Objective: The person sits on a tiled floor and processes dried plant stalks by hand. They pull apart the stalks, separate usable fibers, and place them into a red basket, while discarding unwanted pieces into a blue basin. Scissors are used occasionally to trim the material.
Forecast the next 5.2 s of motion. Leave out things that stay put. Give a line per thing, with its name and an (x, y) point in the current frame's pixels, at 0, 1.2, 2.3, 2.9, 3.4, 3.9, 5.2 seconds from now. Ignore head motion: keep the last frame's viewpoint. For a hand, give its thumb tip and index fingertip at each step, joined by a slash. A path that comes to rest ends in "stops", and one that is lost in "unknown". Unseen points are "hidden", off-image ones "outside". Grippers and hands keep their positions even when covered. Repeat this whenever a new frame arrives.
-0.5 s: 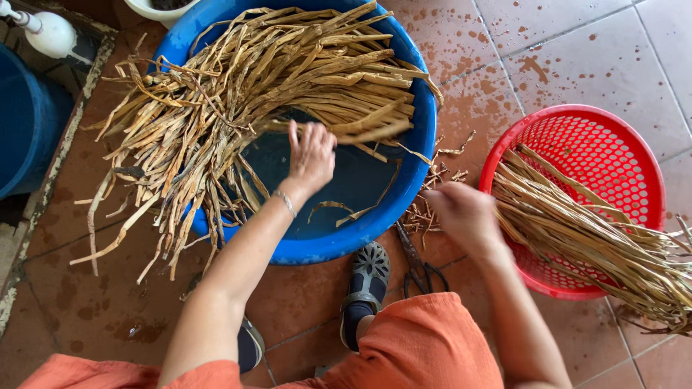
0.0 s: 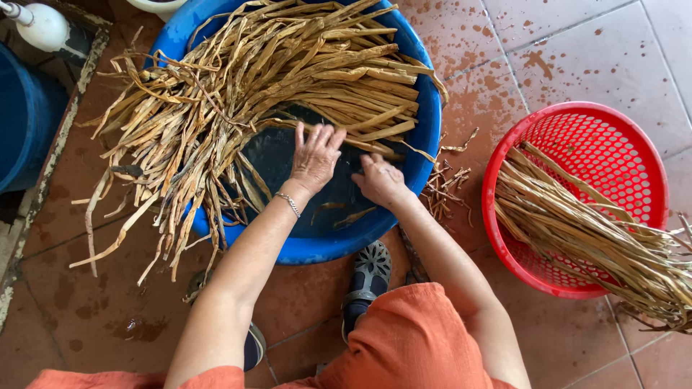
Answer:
small bunch of dried plant stalks: (357, 214) (327, 190) (408, 185) (359, 204) (355, 229) (365, 208) (402, 183)
left hand: (337, 156)/(340, 139) (389, 162)/(385, 168) (320, 223)/(316, 223) (261, 218)/(254, 221) (346, 178)/(340, 171) (365, 163)/(367, 159) (377, 203)/(370, 210)
right hand: (357, 180)/(366, 164) (397, 139)/(385, 144) (547, 121)/(545, 110) (497, 100)/(490, 107) (361, 144)/(368, 148) (375, 134)/(363, 134) (469, 105)/(468, 102)

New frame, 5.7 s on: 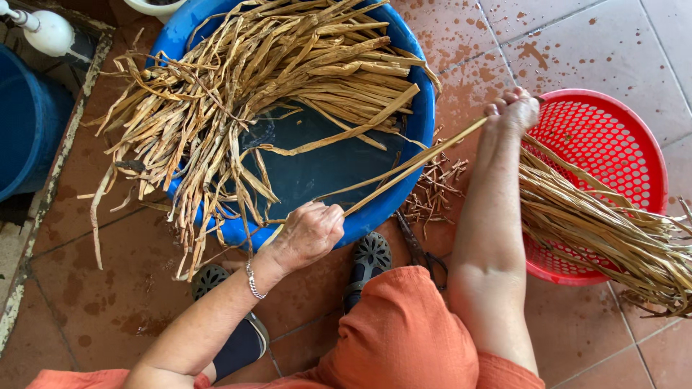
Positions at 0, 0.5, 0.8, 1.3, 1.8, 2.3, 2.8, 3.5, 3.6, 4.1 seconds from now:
small bunch of dried plant stalks: (400, 175) (360, 163) (351, 180) (350, 172) (315, 187) (320, 180) (385, 187) (366, 199) (368, 197) (372, 190)
left hand: (339, 219)/(333, 225) (255, 190)/(262, 188) (325, 156)/(323, 137) (326, 176)/(325, 174) (369, 146)/(368, 144) (390, 153)/(381, 158) (354, 214)/(348, 220) (341, 154)/(350, 142) (355, 153)/(363, 141) (382, 148)/(381, 147)
right hand: (525, 90)/(522, 87) (511, 94)/(506, 96) (397, 125)/(390, 122) (400, 118)/(388, 115) (376, 128)/(367, 125) (410, 112)/(401, 119) (519, 95)/(510, 96) (410, 135)/(412, 141) (406, 140)/(406, 144) (400, 140)/(386, 135)

